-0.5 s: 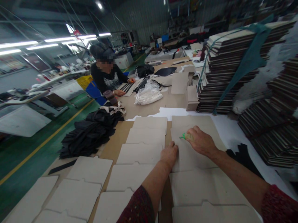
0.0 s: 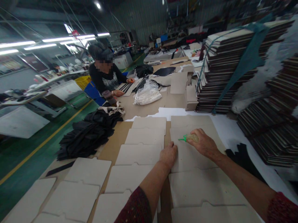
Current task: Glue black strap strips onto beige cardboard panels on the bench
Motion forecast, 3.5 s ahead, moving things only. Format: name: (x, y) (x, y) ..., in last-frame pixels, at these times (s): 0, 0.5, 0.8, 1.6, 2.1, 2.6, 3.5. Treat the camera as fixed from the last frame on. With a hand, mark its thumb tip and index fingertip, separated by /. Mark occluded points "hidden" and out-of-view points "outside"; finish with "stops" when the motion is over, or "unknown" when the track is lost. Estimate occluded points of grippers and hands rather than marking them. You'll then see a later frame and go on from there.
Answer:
glue bottle with green nozzle: (191, 138) (221, 121) (216, 121) (214, 120) (212, 119) (214, 119) (186, 121)
left hand: (173, 151)/(177, 149) (169, 145)/(174, 136) (170, 145)/(174, 141) stops
right hand: (189, 139)/(192, 135) (215, 121)/(222, 119) (213, 121)/(217, 118) (212, 120)/(214, 118) (209, 119)/(212, 117) (211, 120)/(214, 117) (184, 122)/(186, 118)

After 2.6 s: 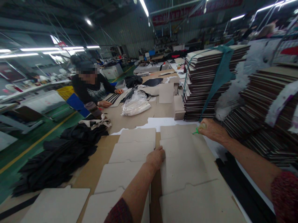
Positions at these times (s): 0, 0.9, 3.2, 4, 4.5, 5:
glue bottle with green nozzle: (202, 128) (176, 132) hidden outside hidden hidden
right hand: (199, 129)/(202, 127) (174, 133)/(176, 129) unknown

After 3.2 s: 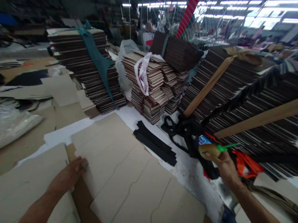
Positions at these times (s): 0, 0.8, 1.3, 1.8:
glue bottle with green nozzle: (212, 151) (187, 146) hidden hidden

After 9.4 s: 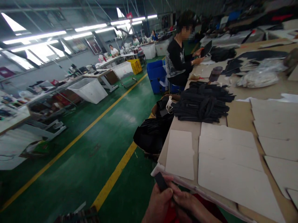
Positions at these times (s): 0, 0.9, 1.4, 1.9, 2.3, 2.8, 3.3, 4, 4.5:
black strap strip: (162, 183) (188, 160) (165, 155) (167, 153) (176, 154) (174, 150) (178, 147) stops
left hand: (171, 190)/(170, 179) (170, 136)/(172, 142) (155, 138)/(157, 134) (158, 138)/(158, 130) (167, 137)/(166, 132) (172, 135)/(173, 130) (177, 133)/(180, 128) stops
right hand: (175, 195)/(171, 206) (203, 176)/(203, 185) (175, 172)/(175, 179) unknown

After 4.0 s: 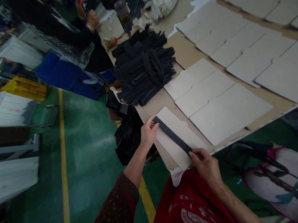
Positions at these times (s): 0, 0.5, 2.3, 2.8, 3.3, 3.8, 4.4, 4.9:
left hand: (158, 123)/(155, 115) (158, 124)/(155, 116) (159, 123)/(158, 116) (160, 123)/(158, 116) (160, 122)/(161, 120) (163, 131)/(165, 125) (161, 134)/(165, 127) (172, 138)/(165, 126)

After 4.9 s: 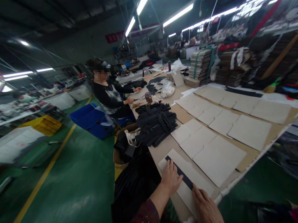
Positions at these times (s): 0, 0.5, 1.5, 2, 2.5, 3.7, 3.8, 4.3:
small bunch of black strap strips: hidden hidden hidden hidden (158, 126) (200, 139) (213, 143) (202, 164)
left hand: (183, 175)/(176, 164) (191, 183)/(176, 163) (193, 187)/(179, 163) (181, 177)/(179, 165) (178, 170)/(177, 165) (180, 173)/(177, 164) (180, 158)/(185, 160) (212, 168)/(210, 166)
right hand: (204, 205)/(192, 190) (203, 205)/(193, 193) (195, 182)/(191, 186) (159, 131)/(157, 129) (154, 129)/(155, 129) unknown

